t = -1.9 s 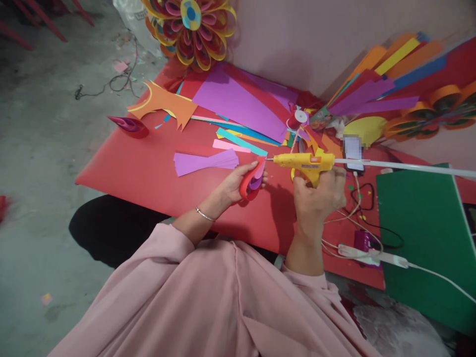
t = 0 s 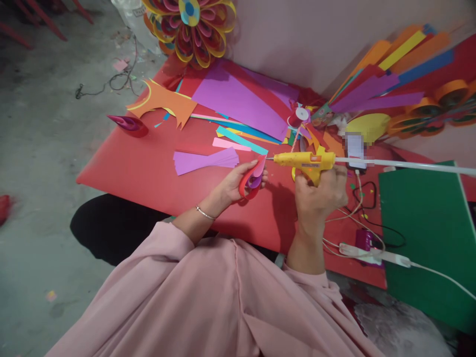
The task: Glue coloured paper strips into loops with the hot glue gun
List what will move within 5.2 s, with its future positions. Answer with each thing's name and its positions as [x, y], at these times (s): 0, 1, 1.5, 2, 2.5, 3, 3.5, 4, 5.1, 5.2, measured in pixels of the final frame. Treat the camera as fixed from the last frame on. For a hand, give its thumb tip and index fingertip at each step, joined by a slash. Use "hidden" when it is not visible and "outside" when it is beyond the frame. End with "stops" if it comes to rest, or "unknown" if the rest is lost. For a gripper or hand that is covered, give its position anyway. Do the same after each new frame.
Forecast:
left hand: [257, 163]/[263, 167] [257, 163]/[264, 168] [257, 163]/[264, 168] [258, 163]/[264, 169] [262, 161]/[263, 169] [264, 162]/[261, 167] [263, 163]/[262, 166] [259, 156]/[266, 164] [258, 168]/[273, 174] [258, 168]/[272, 173]

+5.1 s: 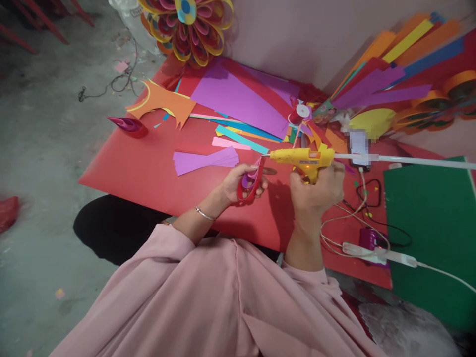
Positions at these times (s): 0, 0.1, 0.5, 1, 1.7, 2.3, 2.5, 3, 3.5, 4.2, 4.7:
yellow hot glue gun: [306, 159] [309, 159] [315, 162] [318, 167] stops
red, purple and pink looped paper petal: [250, 182] [250, 182] [252, 180] [256, 182] [254, 174] [260, 174] [260, 175] [261, 173] [258, 175] [257, 171] [252, 166]
left hand: [258, 167]/[273, 173] [258, 167]/[272, 172] [258, 166]/[269, 169] [261, 169]/[268, 172] [260, 162]/[261, 167] [268, 169]/[262, 168] [270, 169]/[263, 168] [271, 171]/[267, 168] [269, 172]/[266, 169] [266, 176]/[264, 169] [264, 168]/[260, 163]
right hand: [299, 172]/[312, 163] [300, 171]/[312, 165] [300, 172]/[312, 177] [312, 174]/[317, 179] [289, 175]/[285, 174] [260, 182]/[260, 183] [261, 182]/[260, 185] [261, 183]/[260, 187] [274, 180]/[270, 180] [320, 181]/[326, 169] [264, 183]/[268, 176]

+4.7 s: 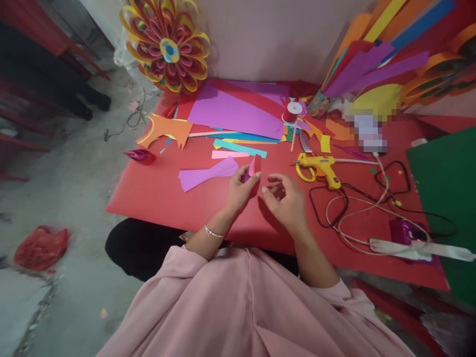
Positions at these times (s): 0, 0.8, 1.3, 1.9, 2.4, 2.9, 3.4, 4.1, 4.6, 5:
red, purple and pink looped paper petal: [251, 173] [226, 180] [160, 189] [129, 176] [127, 171] [130, 171] stops
purple paper strip: hidden hidden hidden hidden hidden hidden hidden [215, 165] [213, 172] [213, 179]
left hand: [261, 173]/[258, 168] [222, 178]/[219, 173] [151, 184]/[147, 184] [123, 178]/[121, 180] [127, 181]/[118, 176] [202, 178]/[200, 173] [218, 154]/[216, 154] [223, 167]/[219, 165] [221, 169]/[222, 172] [224, 178]/[224, 181]
right hand: [263, 188]/[267, 179] [232, 189]/[236, 179] [168, 194]/[175, 193] [135, 187]/[148, 188] [136, 180]/[142, 179] [222, 169]/[223, 165] [238, 154]/[238, 152] [227, 160]/[233, 160] [246, 162]/[248, 158] [246, 162]/[250, 162]

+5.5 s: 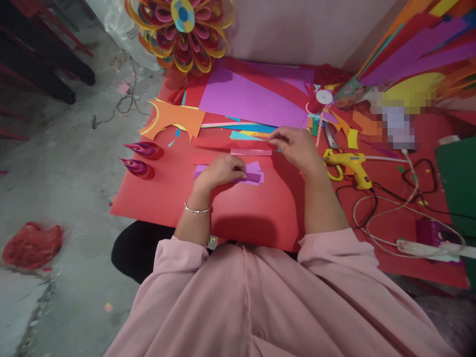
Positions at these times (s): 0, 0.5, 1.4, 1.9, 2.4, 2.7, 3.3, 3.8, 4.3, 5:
purple paper strip: [229, 176] [257, 209] [269, 202] [265, 200] [264, 201] [264, 201] [265, 200] stops
red paper strip: [232, 144] [263, 190] [277, 209] [275, 208] [264, 209] stops
short pink paper strip: hidden hidden hidden hidden [250, 150] [250, 150] [248, 146] [252, 135] [269, 196] [247, 183]
left hand: [245, 175]/[242, 178] [285, 211]/[276, 216] [282, 199]/[280, 193] [273, 201]/[271, 201] [266, 201]/[263, 199] [266, 201]/[263, 198] [267, 197]/[263, 194] [268, 189]/[267, 188] [275, 202]/[273, 191] [254, 190]/[247, 179]
right hand: [271, 142]/[266, 142] [302, 185]/[297, 184] [295, 204]/[290, 191] [293, 204]/[291, 198] [277, 154]/[281, 147] [275, 150]/[277, 144] [263, 149]/[268, 152] [275, 139]/[270, 143] [295, 200]/[293, 191] [293, 202]/[292, 200]

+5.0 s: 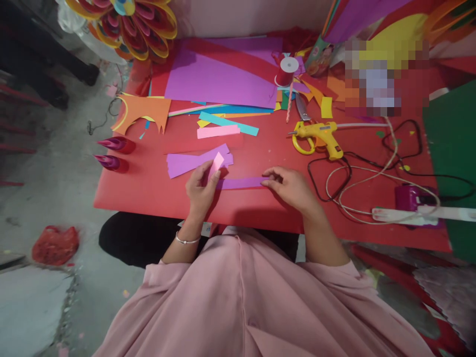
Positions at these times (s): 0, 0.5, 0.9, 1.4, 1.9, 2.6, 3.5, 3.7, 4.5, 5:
purple paper strip: [238, 183] [217, 151] [218, 153] [218, 153] [221, 151] [234, 187] stops
short pink paper strip: [215, 167] [213, 169] [246, 185] [238, 174] [202, 155] [212, 153] stops
left hand: [217, 171]/[213, 162] [215, 177]/[210, 162] [250, 190]/[250, 181] [243, 178]/[240, 167] [202, 162]/[194, 149] [252, 192]/[249, 183] [237, 189]/[232, 183] [235, 185]/[232, 184] [236, 187]/[233, 184] [239, 192]/[234, 183]
right hand: [263, 181]/[262, 179] [249, 149]/[245, 152] [268, 189]/[266, 181] [262, 178]/[260, 170] [242, 156]/[245, 146] [262, 190]/[263, 179] [262, 185]/[262, 179] stops

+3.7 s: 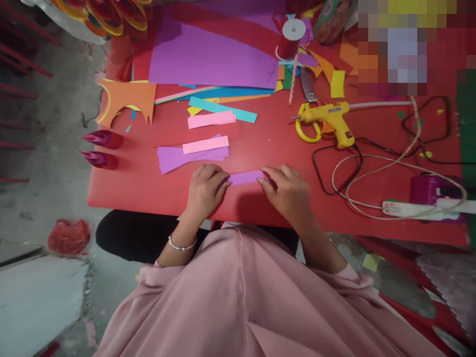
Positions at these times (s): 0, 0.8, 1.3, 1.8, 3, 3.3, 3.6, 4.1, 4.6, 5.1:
red paper strip: [232, 185] [232, 185] [233, 185] [231, 185] [223, 185] stops
left hand: [231, 180]/[229, 178] [233, 182]/[230, 178] [236, 187]/[231, 177] [216, 187]/[211, 177] [199, 182]/[199, 177] [197, 184]/[197, 177] [191, 179]/[195, 178] stops
right hand: [262, 178]/[262, 170] [265, 177]/[264, 169] [262, 177]/[261, 170] [262, 176]/[264, 169] [221, 207]/[221, 184] stops

